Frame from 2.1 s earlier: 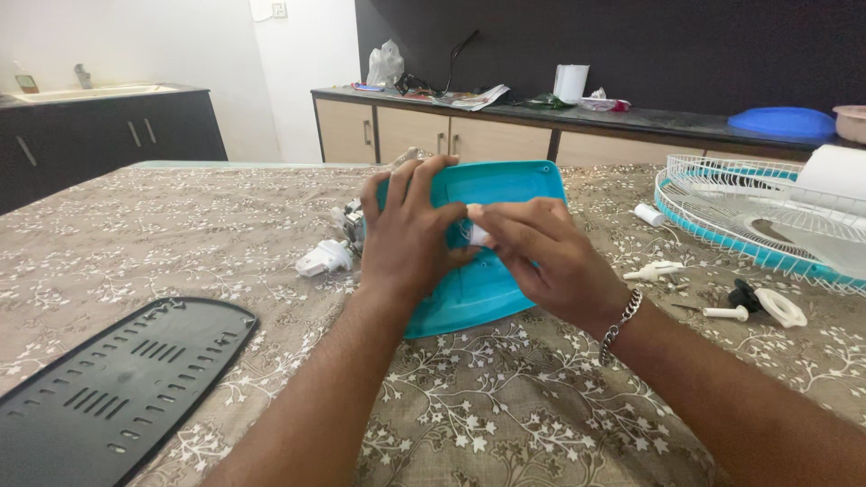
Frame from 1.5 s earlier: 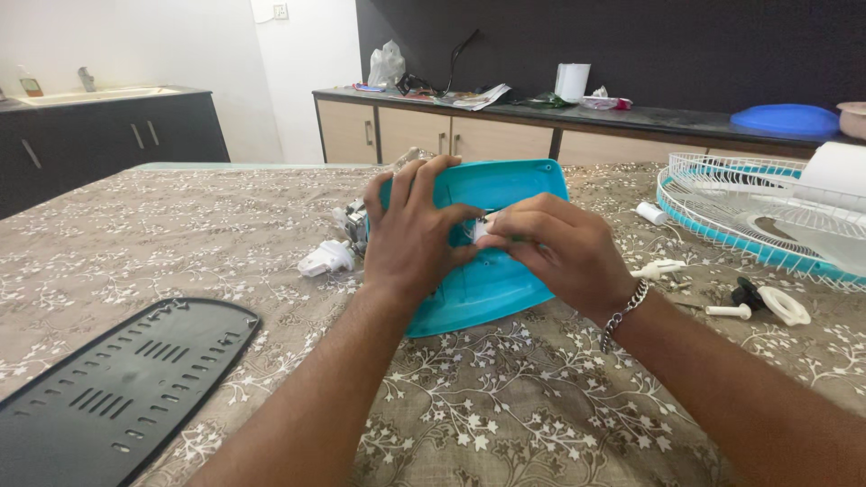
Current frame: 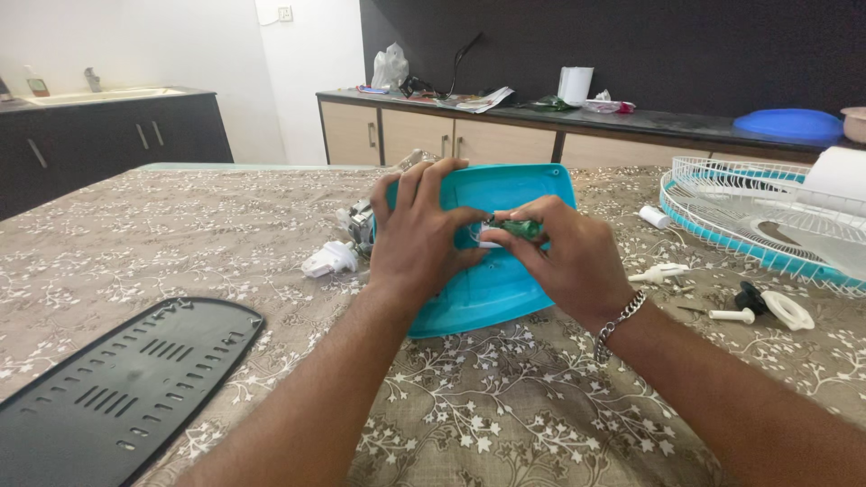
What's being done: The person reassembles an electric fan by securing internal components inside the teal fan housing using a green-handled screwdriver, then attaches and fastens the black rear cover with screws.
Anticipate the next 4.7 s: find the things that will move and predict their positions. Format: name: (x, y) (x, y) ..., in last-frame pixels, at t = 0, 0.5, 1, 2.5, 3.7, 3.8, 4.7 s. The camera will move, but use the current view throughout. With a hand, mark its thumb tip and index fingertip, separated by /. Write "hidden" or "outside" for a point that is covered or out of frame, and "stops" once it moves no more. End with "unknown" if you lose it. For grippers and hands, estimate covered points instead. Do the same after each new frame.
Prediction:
green-handled screwdriver: (516, 227) (506, 219) (507, 218) (495, 224) (523, 189) (504, 211) (593, 340)
left hand: (482, 261)/(479, 224) (480, 260)/(481, 223) (479, 262)/(481, 223) (482, 266)/(484, 228) (479, 268)/(483, 222) (480, 268)/(482, 217) (233, 330)/(222, 327)
right hand: (493, 242)/(519, 217) (512, 239)/(517, 202) (508, 235)/(516, 191) (513, 236)/(524, 216) (509, 208)/(533, 159) (503, 238)/(507, 201) (592, 362)/(607, 338)

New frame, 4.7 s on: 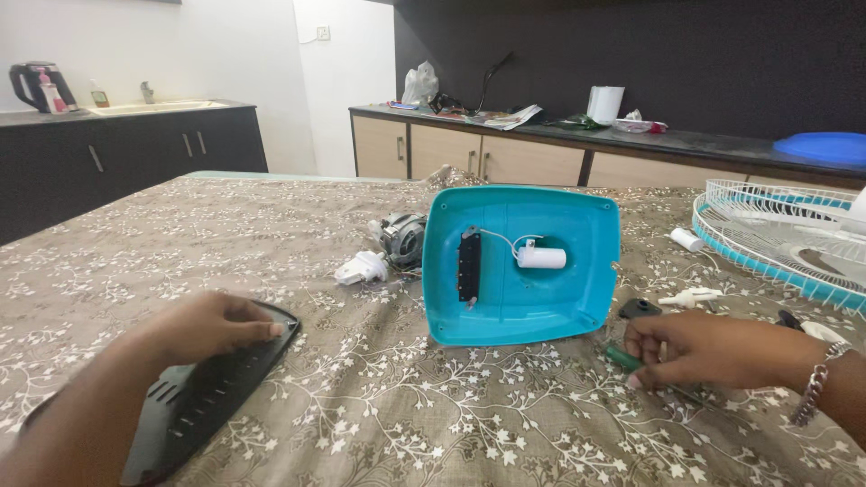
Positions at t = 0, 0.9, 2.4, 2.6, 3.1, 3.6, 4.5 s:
green-handled screwdriver: (631, 363) (657, 385) stops
small metal screw: hidden hidden (500, 318) (502, 320) (503, 317) (493, 290) (474, 237)
left hand: (277, 332)/(265, 328) (369, 286)/(358, 290) (497, 333)/(489, 325) (498, 328)/(488, 317) (478, 276)/(475, 229) (474, 250)/(459, 225) (470, 254)/(466, 229)
right hand: (628, 385)/(643, 362) (531, 304)/(521, 296) (511, 318)/(490, 318) (512, 316)/(493, 313) (522, 319)/(506, 314) (522, 312)/(511, 311) (488, 234)/(482, 237)

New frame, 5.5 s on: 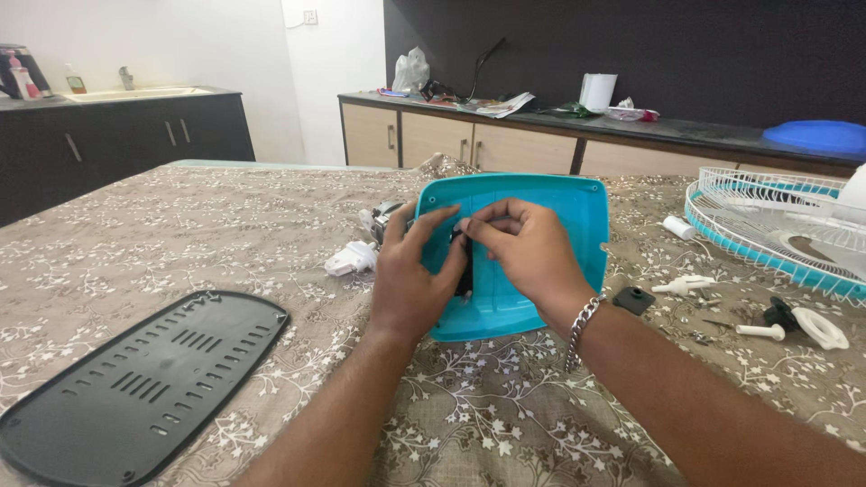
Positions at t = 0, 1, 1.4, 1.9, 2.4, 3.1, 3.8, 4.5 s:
green-handled screwdriver: hidden (655, 376) (619, 355) (530, 200) (516, 213) (502, 229) (492, 231) hidden
right hand: (468, 223)/(472, 227) (580, 377)/(587, 339) (620, 377)/(617, 356) (515, 212)/(518, 194) (496, 221)/(505, 201) (487, 239)/(493, 217) (474, 242)/(486, 210) (485, 250)/(471, 222)

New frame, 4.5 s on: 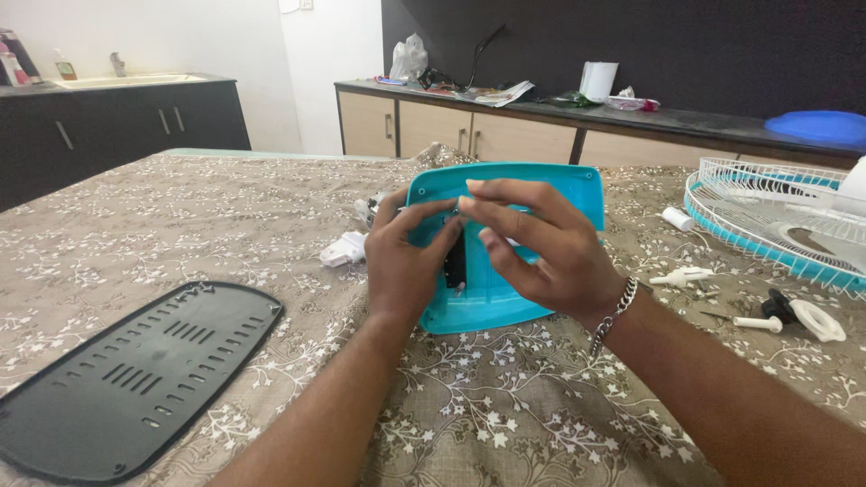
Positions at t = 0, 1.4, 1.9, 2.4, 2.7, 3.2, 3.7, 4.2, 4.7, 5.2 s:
green-handled screwdriver: hidden hidden hidden hidden (475, 213) (474, 217) (473, 222) (471, 227) (519, 220) (488, 308)
left hand: (460, 221)/(449, 200) (466, 221)/(452, 197) (472, 233)/(455, 194) (464, 220)/(453, 202) (457, 221)/(450, 203) (455, 219)/(443, 192) (456, 229)/(444, 192) (454, 228)/(438, 199) (366, 191)/(339, 210) (265, 309)/(260, 299)
right hand: (484, 238)/(470, 208) (468, 237)/(459, 207) (474, 243)/(461, 211) (473, 245)/(463, 203) (489, 225)/(467, 189) (472, 229)/(458, 205) (473, 244)/(451, 231) (457, 236)/(455, 207) (496, 238)/(496, 225) (477, 327)/(478, 312)

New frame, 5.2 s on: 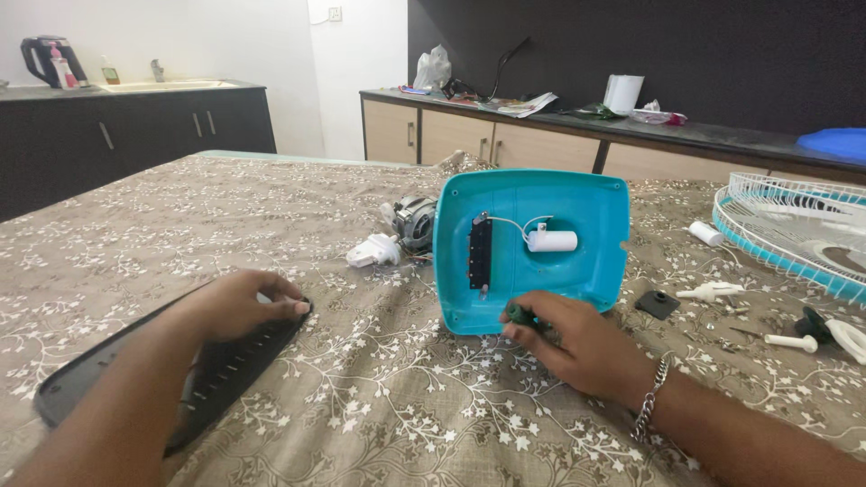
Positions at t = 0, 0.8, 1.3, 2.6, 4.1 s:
green-handled screwdriver: (521, 317) (543, 289) (592, 292) (589, 314) (533, 284)
small metal screw: hidden hidden (535, 278) (516, 307) (493, 288)
left hand: (300, 309)/(295, 300) (341, 249)/(340, 252) (544, 287)/(529, 271) (488, 310)/(421, 235) (492, 296)/(472, 253)
right hand: (509, 335)/(509, 320) (532, 303)/(527, 292) (548, 281)/(529, 296) (542, 317)/(526, 312) (504, 287)/(502, 279)

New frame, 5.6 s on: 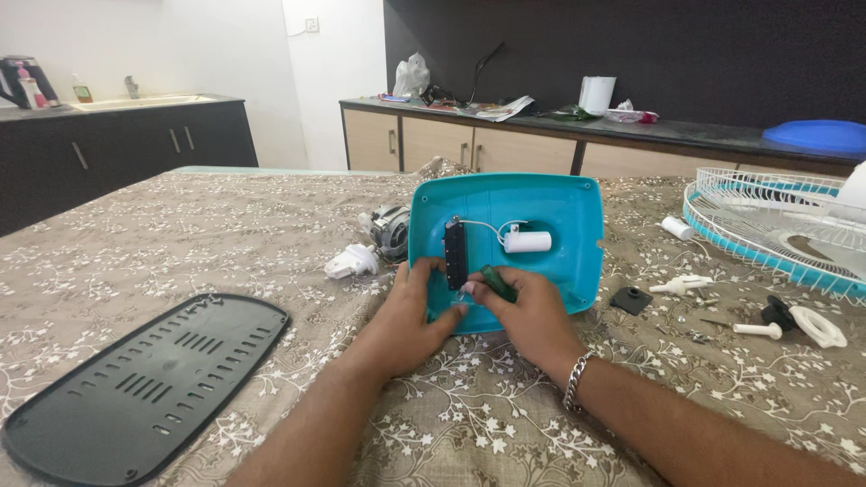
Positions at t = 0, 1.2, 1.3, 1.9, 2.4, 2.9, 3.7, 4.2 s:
green-handled screwdriver: (498, 284) (495, 290) (496, 291) (497, 290) (501, 285) (515, 283) (513, 282) (549, 271)
left hand: (459, 307)/(441, 262) (459, 318)/(442, 256) (462, 317)/(441, 249) (466, 317)/(440, 241) (465, 310)/(464, 279) (466, 308)/(467, 285) stops
right hand: (473, 290)/(471, 284) (473, 302)/(471, 298) (474, 301)/(473, 297) (480, 298)/(477, 296) (474, 297)/(482, 297) (482, 298)/(480, 298) (486, 293)/(480, 294) (542, 258)/(524, 267)

